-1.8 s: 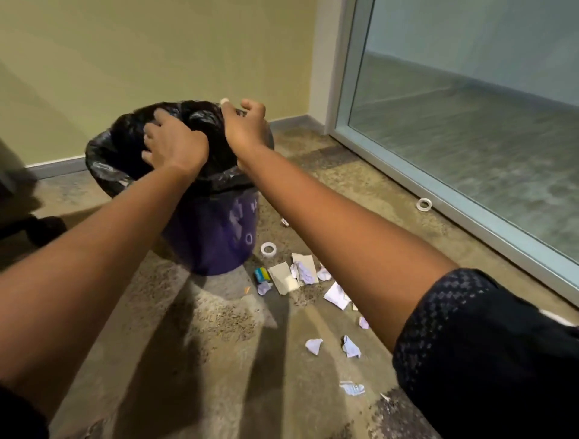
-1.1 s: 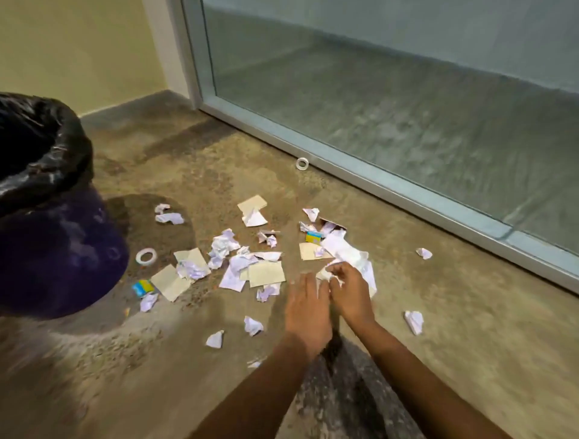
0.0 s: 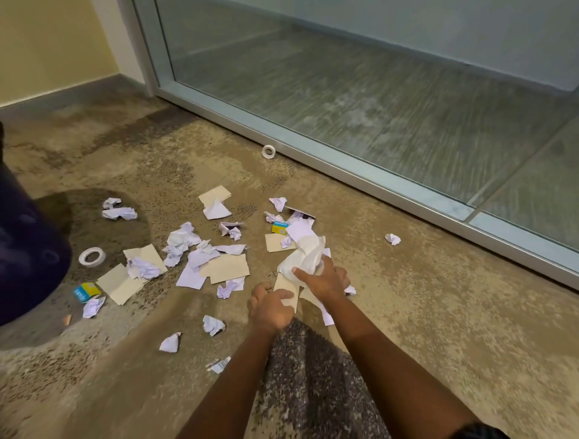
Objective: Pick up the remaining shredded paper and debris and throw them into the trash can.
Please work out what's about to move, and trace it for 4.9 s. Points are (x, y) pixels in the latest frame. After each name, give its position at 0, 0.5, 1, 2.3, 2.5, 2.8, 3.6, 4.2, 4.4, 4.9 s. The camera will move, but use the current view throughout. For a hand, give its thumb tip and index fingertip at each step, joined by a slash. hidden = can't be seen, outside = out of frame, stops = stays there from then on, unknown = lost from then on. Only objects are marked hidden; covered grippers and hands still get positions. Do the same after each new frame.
large white tissue: (303, 258) (313, 257) (178, 126) hidden hidden hidden hidden hidden hidden hidden
cardboard piece: (287, 290) (284, 288) (140, 170) hidden hidden hidden hidden hidden hidden hidden
crumpled paper scrap: (378, 309) (378, 309) (378, 309) (378, 309) (378, 309) (378, 309) (385, 432) hidden hidden hidden
crumpled paper scrap: (327, 316) (327, 316) (327, 316) (327, 316) (327, 316) (327, 316) (327, 316) (305, 321) (297, 323) (308, 302)
crumpled paper scrap: (170, 343) (170, 343) (170, 343) (170, 343) (170, 343) (170, 343) (170, 343) (170, 343) (192, 335) hidden
left hand: (288, 305)/(293, 292) (272, 298)/(286, 291) (127, 169)/(146, 173) (100, 226)/(81, 158) (253, 312)/(242, 251) (352, 413)/(344, 351) (351, 406)/(351, 369) (245, 334)/(210, 300) (242, 349)/(228, 333) (193, 325)/(184, 309)
right hand: (293, 269)/(318, 258) (308, 280)/(315, 288) (169, 173)/(173, 177) (108, 203)/(91, 191) (245, 272)/(224, 263) (351, 375)/(337, 353) outside/(378, 432) (294, 311)/(307, 300) (283, 326)/(292, 316) (302, 308)/(295, 302)

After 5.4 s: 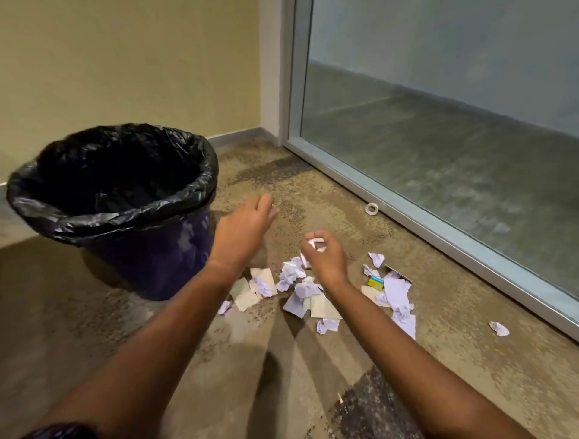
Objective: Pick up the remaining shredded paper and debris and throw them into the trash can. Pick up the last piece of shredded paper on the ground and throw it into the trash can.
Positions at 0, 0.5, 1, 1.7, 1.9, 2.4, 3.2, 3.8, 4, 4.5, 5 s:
crumpled paper scrap: (317, 244) (121, 141) hidden hidden hidden hidden hidden hidden hidden hidden hidden
small crumpled paper: (499, 329) hidden hidden (499, 325) (497, 330) (439, 290) (407, 292) hidden hidden hidden hidden
torn lavender paper: (397, 292) (397, 292) (397, 292) (397, 292) (397, 292) (397, 292) (404, 311) (414, 279) (388, 240) (207, 108) hidden
cardboard piece: (373, 295) (373, 295) (373, 295) (373, 295) (373, 295) (373, 295) (386, 304) (362, 273) (338, 240) (160, 137) hidden
crumpled paper scrap: (376, 259) (376, 259) (376, 259) (376, 259) (376, 259) (376, 259) (378, 284) hidden hidden hidden hidden
left hand: (276, 211)/(261, 210) (91, 148)/(88, 171) (163, 112)/(152, 105) (373, 298)/(359, 271) (383, 316)/(368, 282) (380, 297)/(379, 259) (384, 310)/(386, 284) (365, 265)/(355, 263) (338, 232)/(330, 229) (159, 124)/(148, 134) (146, 160)/(116, 147)
right hand: (304, 246)/(302, 237) (126, 127)/(121, 134) (231, 130)/(231, 144) (499, 325)/(498, 326) (493, 334)/(505, 319) (438, 291)/(435, 292) (404, 318)/(395, 290) (407, 291)/(408, 283) (371, 253)/(373, 244) (188, 134)/(193, 124) (166, 152)/(179, 137)

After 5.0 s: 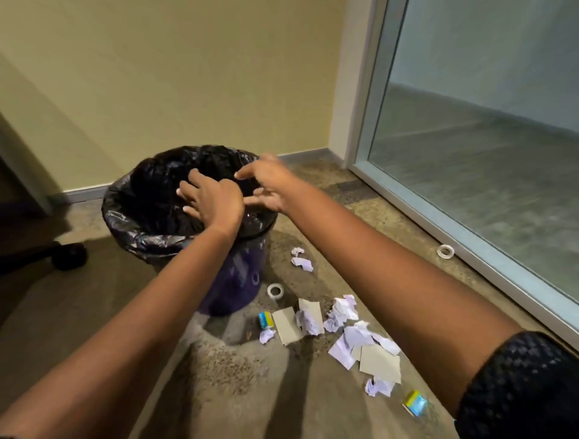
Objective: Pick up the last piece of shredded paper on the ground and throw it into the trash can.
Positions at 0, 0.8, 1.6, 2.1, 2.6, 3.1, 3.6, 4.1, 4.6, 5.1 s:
small blue and yellow box: (415, 404) (415, 404) (415, 404) (415, 404) (415, 404) (415, 404) (415, 404) (415, 404) outside outside
flat lavender paper sheet: (484, 425) (484, 425) (448, 428) (424, 431) (415, 425) (408, 436) outside outside stops
cardboard piece: (380, 363) (380, 363) (380, 363) (380, 363) (380, 363) (387, 363) (385, 345) (362, 287) (214, 146) hidden
torn lavender paper: (346, 347) (346, 347) (345, 347) (347, 344) (345, 344) (353, 340) (361, 334) (361, 300) (229, 171) hidden
left hand: (216, 185)/(192, 171) (402, 385)/(382, 332) (382, 388)/(391, 354) (356, 377)/(363, 348) (388, 384)/(350, 330) (379, 373)/(364, 334) (364, 343)/(365, 325) (359, 298)/(354, 298) (226, 162)/(217, 158) (277, 219)/(278, 171)
right hand: (235, 179)/(248, 164) (469, 398)/(494, 390) (385, 386)/(396, 366) (414, 414)/(417, 409) outside/(404, 410) outside/(390, 412) outside/(405, 432) (408, 368)/(409, 357) (239, 151)/(232, 148) (304, 208)/(291, 203)

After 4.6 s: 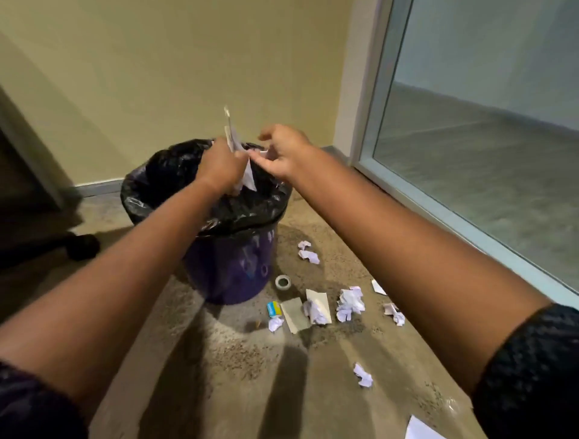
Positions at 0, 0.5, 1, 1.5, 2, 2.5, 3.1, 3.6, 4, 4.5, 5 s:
small blue and yellow box: outside outside outside outside outside (438, 377) (428, 315) hidden hidden hidden (267, 180)
flat lavender paper sheet: (422, 430) (422, 430) (422, 430) outside outside (458, 372) (408, 318) (388, 312) (381, 305) (264, 140) hidden
large crumpled paper wad: (350, 302) (350, 302) (350, 302) (350, 302) (350, 302) (350, 302) (355, 302) (360, 310) (353, 310) (244, 144) hidden
left hand: (241, 152)/(232, 149) (290, 206)/(292, 160) (376, 406)/(380, 375) (361, 375)/(365, 362) (344, 352)/(344, 348) (342, 331)/(343, 329) (338, 297)/(351, 276) (356, 315)/(359, 291) (351, 306)/(347, 293) (250, 147)/(234, 131) (255, 198)/(258, 164)
right hand: (256, 141)/(249, 137) (315, 196)/(303, 192) outside/(459, 430) outside/(428, 414) outside/(435, 429) (457, 372)/(462, 371) (410, 321)/(413, 303) (395, 310)/(396, 306) (383, 315)/(390, 317) (269, 155)/(266, 159) (277, 175)/(258, 160)

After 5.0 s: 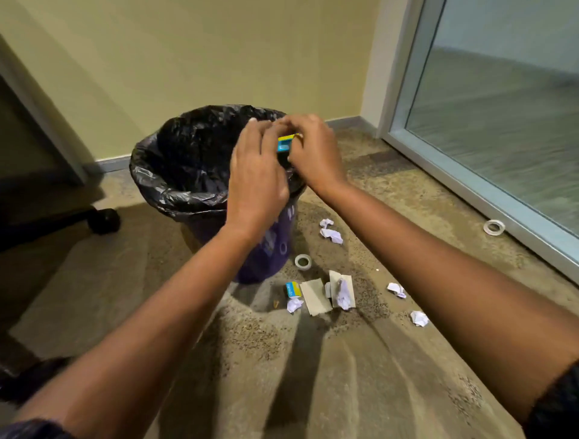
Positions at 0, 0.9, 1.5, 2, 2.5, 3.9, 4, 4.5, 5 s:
small blue and yellow box: (293, 290) hidden hidden hidden hidden hidden (263, 161) hidden hidden
cardboard piece: (316, 297) (316, 297) (359, 300) (367, 291) (365, 289) hidden hidden hidden hidden
cardboard piece: (342, 287) (342, 287) (369, 301) (373, 290) (368, 288) hidden hidden hidden hidden
crumpled lavender paper: (343, 295) (343, 295) (343, 295) (392, 309) (384, 302) hidden hidden hidden hidden
left hand: (272, 166)/(276, 125) (345, 282)/(321, 281) (352, 305)/(351, 295) (389, 295)/(357, 279) (373, 308)/(364, 299) (258, 164)/(263, 156) (247, 162)/(252, 154) (256, 153)/(260, 123) (332, 309)/(339, 294)
right hand: (297, 140)/(276, 122) (388, 285)/(405, 274) (422, 319)/(424, 312) (455, 334)/(449, 328) (446, 348)/(446, 338) (264, 95)/(267, 126) (273, 98)/(271, 122) (326, 139)/(312, 140) (344, 356)/(345, 338)

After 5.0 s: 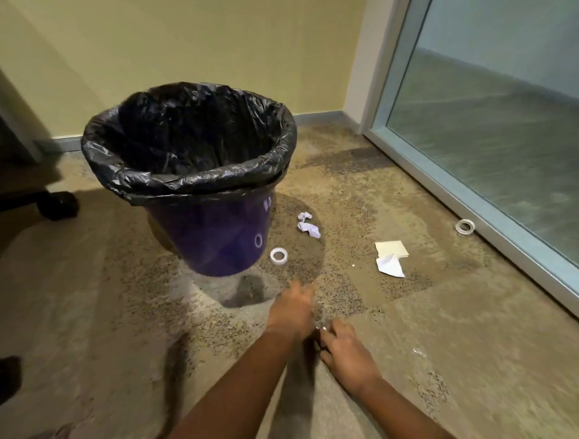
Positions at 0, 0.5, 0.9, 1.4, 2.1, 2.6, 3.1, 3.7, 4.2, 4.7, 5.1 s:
white tape roll: (279, 256) (279, 256) (276, 253) (280, 257) (300, 216) (327, 158) hidden hidden hidden hidden hidden
cardboard piece: (392, 249) (392, 249) (392, 249) (382, 249) (367, 285) (350, 138) hidden hidden hidden hidden hidden
folded white paper: (390, 265) (390, 265) (390, 265) (389, 266) (377, 277) (356, 153) (239, 148) hidden hidden hidden hidden
crumpled paper scrap: (323, 329) (392, 309) hidden hidden hidden hidden hidden hidden hidden hidden hidden
left hand: (306, 305)/(314, 289) (295, 289)/(296, 272) (288, 271)/(285, 245) (279, 260)/(279, 245) (281, 266)/(280, 252) (336, 165)/(328, 135) (200, 108)/(187, 105) (341, 153)/(332, 156) (348, 202)/(346, 186) (315, 227)/(308, 206) (320, 216)/(310, 217)
right hand: (317, 352)/(318, 334) (384, 312)/(376, 301) (394, 259)/(402, 250) (383, 279)/(381, 233) (378, 290)/(372, 268) (328, 164)/(342, 145) (239, 134)/(261, 99) (426, 207)/(429, 198) (478, 248)/(475, 252) (464, 239)/(455, 222) (471, 242)/(459, 232)

